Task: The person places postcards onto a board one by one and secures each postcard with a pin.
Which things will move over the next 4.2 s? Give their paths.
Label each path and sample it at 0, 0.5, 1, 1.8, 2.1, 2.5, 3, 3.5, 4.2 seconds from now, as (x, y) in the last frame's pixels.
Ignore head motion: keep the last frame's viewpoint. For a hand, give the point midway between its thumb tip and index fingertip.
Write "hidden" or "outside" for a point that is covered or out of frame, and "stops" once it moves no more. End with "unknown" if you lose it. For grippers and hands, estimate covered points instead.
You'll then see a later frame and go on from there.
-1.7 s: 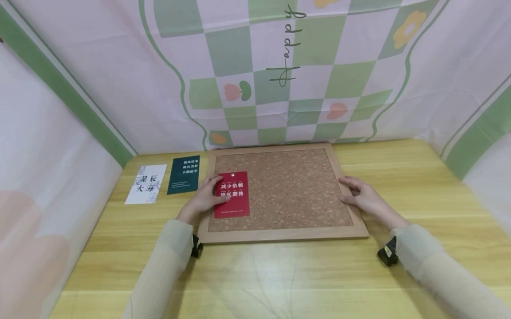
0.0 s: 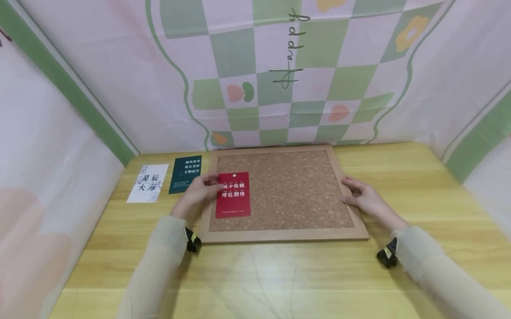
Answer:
left hand: (231, 179) (206, 175) (195, 177) (192, 179) (191, 180) (191, 182) (192, 184) (191, 186) (193, 178)

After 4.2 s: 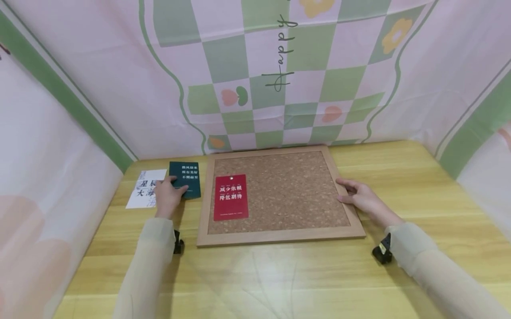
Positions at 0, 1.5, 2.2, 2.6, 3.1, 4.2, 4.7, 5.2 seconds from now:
dark green postcard: (184, 180) (222, 162) (254, 181) (264, 190) (266, 195) (269, 199) stops
left hand: (191, 181) (223, 165) (255, 180) (265, 189) (267, 196) (273, 203) stops

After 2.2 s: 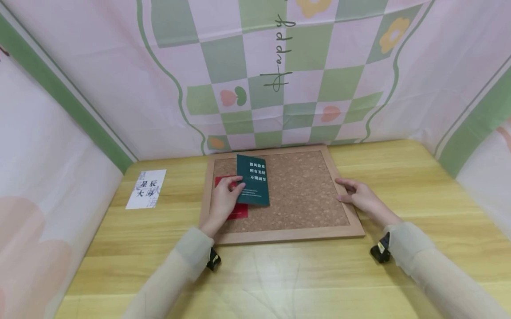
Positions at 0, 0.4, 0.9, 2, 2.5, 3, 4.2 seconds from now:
dark green postcard: (253, 181) (263, 190) (266, 195) (268, 199) stops
left hand: (254, 180) (264, 189) (266, 196) (272, 203) stops

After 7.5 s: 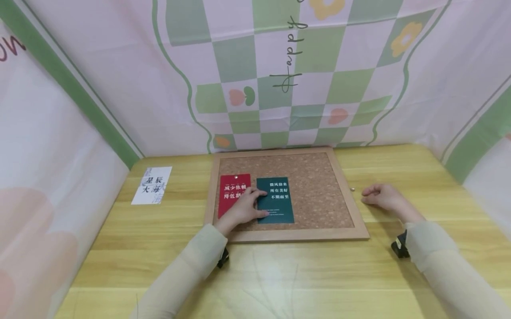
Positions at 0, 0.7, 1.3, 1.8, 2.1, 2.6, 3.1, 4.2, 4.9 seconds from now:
small metal pushpin: (363, 198) (362, 198) (359, 195) (351, 173) (337, 168) (312, 164) (289, 168) (271, 179) (270, 180)
right hand: (374, 197) (373, 198) (370, 192) (361, 174) (350, 166) (325, 163) (300, 166) (281, 177) (281, 179)

